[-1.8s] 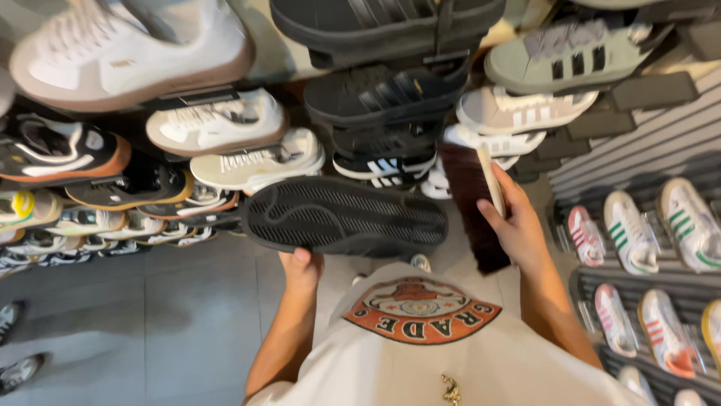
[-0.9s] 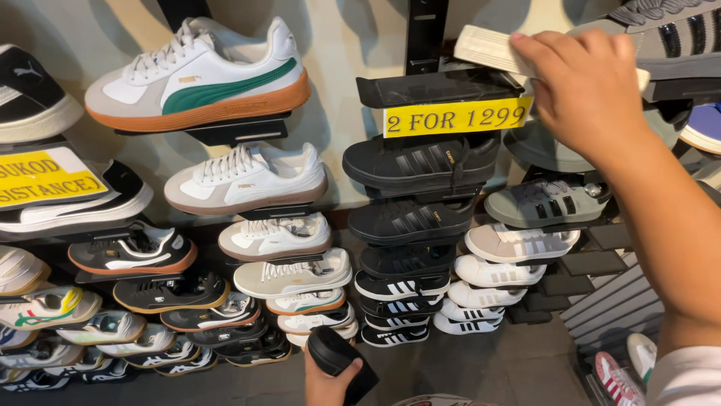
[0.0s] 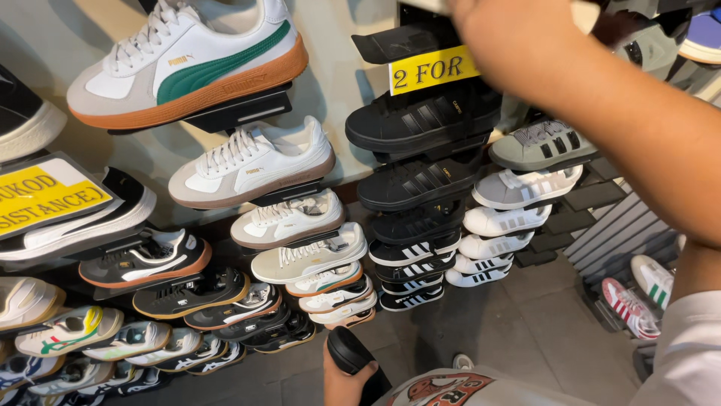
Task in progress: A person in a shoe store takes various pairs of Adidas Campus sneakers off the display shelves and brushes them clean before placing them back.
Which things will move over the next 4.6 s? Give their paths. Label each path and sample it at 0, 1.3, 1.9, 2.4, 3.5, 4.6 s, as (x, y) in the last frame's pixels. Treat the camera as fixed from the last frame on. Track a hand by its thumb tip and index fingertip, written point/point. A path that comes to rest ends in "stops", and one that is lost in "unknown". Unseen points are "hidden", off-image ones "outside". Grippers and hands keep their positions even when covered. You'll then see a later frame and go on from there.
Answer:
cream hand brush with maroon bristles: hidden (487, 324) (573, 293) (647, 301) (547, 68) (523, 69)
black Adidas Campus sneaker: (357, 363) (387, 316) (484, 278) (535, 233) outside outside
left hand: (375, 362)/(335, 330) (391, 350)/(326, 302) (445, 349)/(427, 314) (464, 302)/(455, 277) (390, 23)/outside (369, 40)/(329, 6)

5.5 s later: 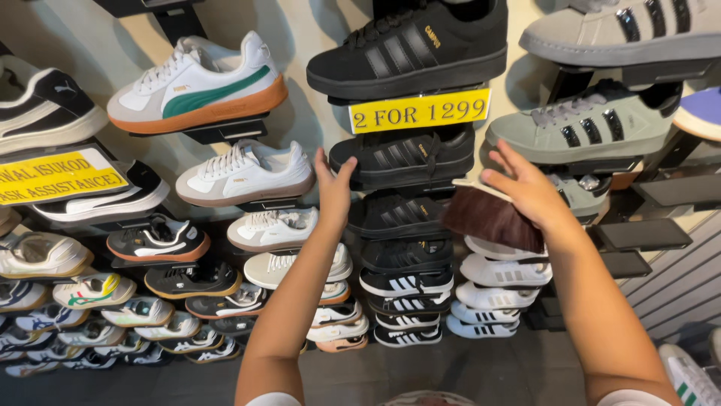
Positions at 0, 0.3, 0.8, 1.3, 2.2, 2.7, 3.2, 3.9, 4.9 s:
cream hand brush with maroon bristles: (493, 214) (467, 213) (483, 243) (483, 377) (432, 334) (484, 362) (457, 363) (453, 354) (451, 344)
black Adidas Campus sneaker: (402, 158) (402, 161) (418, 183) (383, 305) (348, 320) (394, 333) (347, 316) (322, 321) (337, 329)
left hand: (353, 155)/(319, 146) (364, 159)/(334, 154) (378, 211)/(333, 193) (366, 324)/(318, 294) (374, 346)/(305, 314) (419, 363)/(362, 315) (376, 346)/(311, 310) (333, 341)/(268, 311) (273, 325)/(291, 307)
right hand: (486, 175)/(500, 141) (456, 178)/(477, 147) (481, 208)/(495, 176) (483, 323)/(469, 310) (434, 355)/(448, 338) (449, 369)/(464, 332) (454, 374)/(469, 363) (445, 355)/(460, 351) (449, 340)/(451, 328)

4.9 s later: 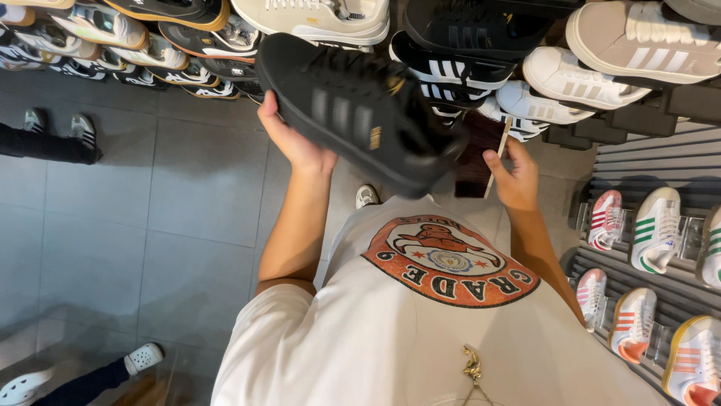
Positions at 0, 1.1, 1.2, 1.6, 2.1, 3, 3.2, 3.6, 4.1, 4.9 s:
cream hand brush with maroon bristles: (484, 156) (491, 170) (489, 179) (499, 180) (530, 169) (503, 163) (534, 151) (476, 201) (480, 144) (500, 109)
black Adidas Campus sneaker: (358, 113) (377, 119) (379, 116) (413, 105) (420, 124) (421, 145) (417, 127) (429, 131) (432, 146) (436, 157)
left hand: (274, 91)/(298, 68) (318, 103)/(348, 91) (317, 99)/(346, 88) (358, 89)/(365, 76) (409, 122)/(383, 96) (427, 173)/(419, 150) (399, 157)/(414, 163) (406, 165)/(421, 164) (404, 174)/(424, 167) (414, 183)/(423, 171)
right hand: (486, 151)/(493, 137) (507, 160)/(497, 143) (506, 169)/(491, 146) (514, 176)/(495, 161) (542, 170)/(533, 142) (499, 169)/(517, 152) (535, 157)/(547, 136) (491, 197)/(504, 166) (482, 159)/(504, 132) (495, 132)/(516, 115)

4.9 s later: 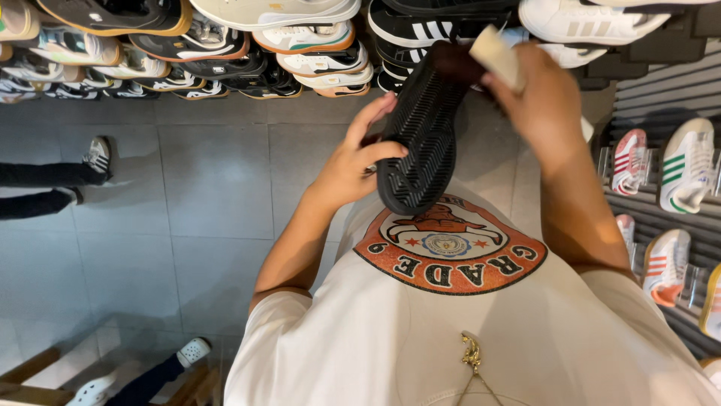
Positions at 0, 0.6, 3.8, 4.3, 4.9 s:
cream hand brush with maroon bristles: (490, 62) (542, 128) hidden hidden outside
black Adidas Campus sneaker: (422, 130) (346, 145) (245, 132) (290, 124) (314, 135)
left hand: (404, 162)/(410, 148) (354, 147)/(316, 109) (237, 129)/(186, 126) (288, 124)/(237, 110) (298, 124)/(234, 89)
right hand: (487, 89)/(509, 65) (564, 103)/(531, 107) unknown

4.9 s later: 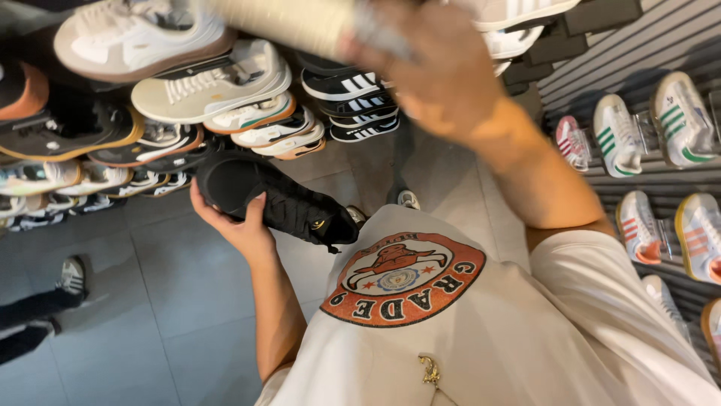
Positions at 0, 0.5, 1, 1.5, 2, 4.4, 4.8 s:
cream hand brush with maroon bristles: (310, 23) (470, 91) outside outside outside (564, 12) (504, 65)
black Adidas Campus sneaker: (276, 201) (312, 167) outside outside outside hidden hidden
left hand: (259, 196)/(194, 181) (223, 143)/(253, 118) (271, 2)/outside outside outside outside (308, 9)/(250, 5)
right hand: (409, 48)/(378, 34) (486, 141)/(468, 114) (613, 26)/outside outside outside (548, 83)/(563, 54) (513, 104)/(531, 78)

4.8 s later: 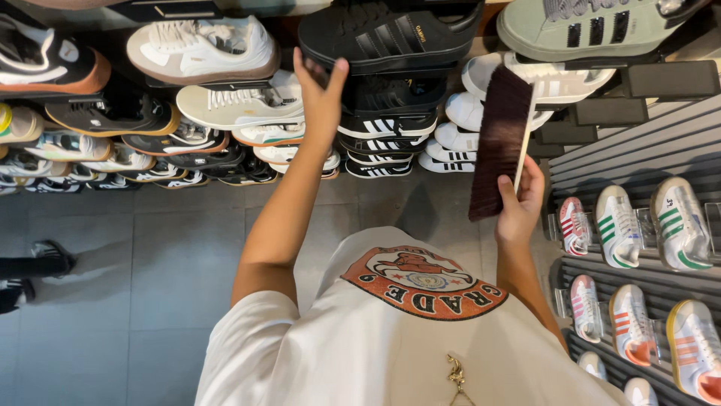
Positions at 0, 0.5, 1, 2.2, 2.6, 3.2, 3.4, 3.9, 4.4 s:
cream hand brush with maroon bristles: (502, 141) (477, 132) (478, 143) (469, 144) (399, 160) (339, 226) (363, 182) (381, 193) (459, 142)
black Adidas Campus sneaker: (389, 37) (390, 37) (382, 48) (345, 129) (318, 135) (311, 142) (294, 154) (295, 169) (338, 193)
left hand: (340, 60)/(294, 46) (323, 33)/(338, 31) (331, 54)/(333, 49) (309, 160)/(334, 159) (271, 178)/(304, 167) (292, 204)/(273, 170) (300, 218)/(261, 172) (320, 228)/(265, 178) (332, 260)/(319, 225)
right hand: (505, 176)/(525, 157) (484, 159)/(496, 135) (487, 171)/(497, 150) (460, 218)/(488, 185) (434, 217)/(426, 196) (394, 250)/(397, 237) (416, 232)/(407, 221) (439, 240)/(432, 222) (487, 184)/(475, 149)

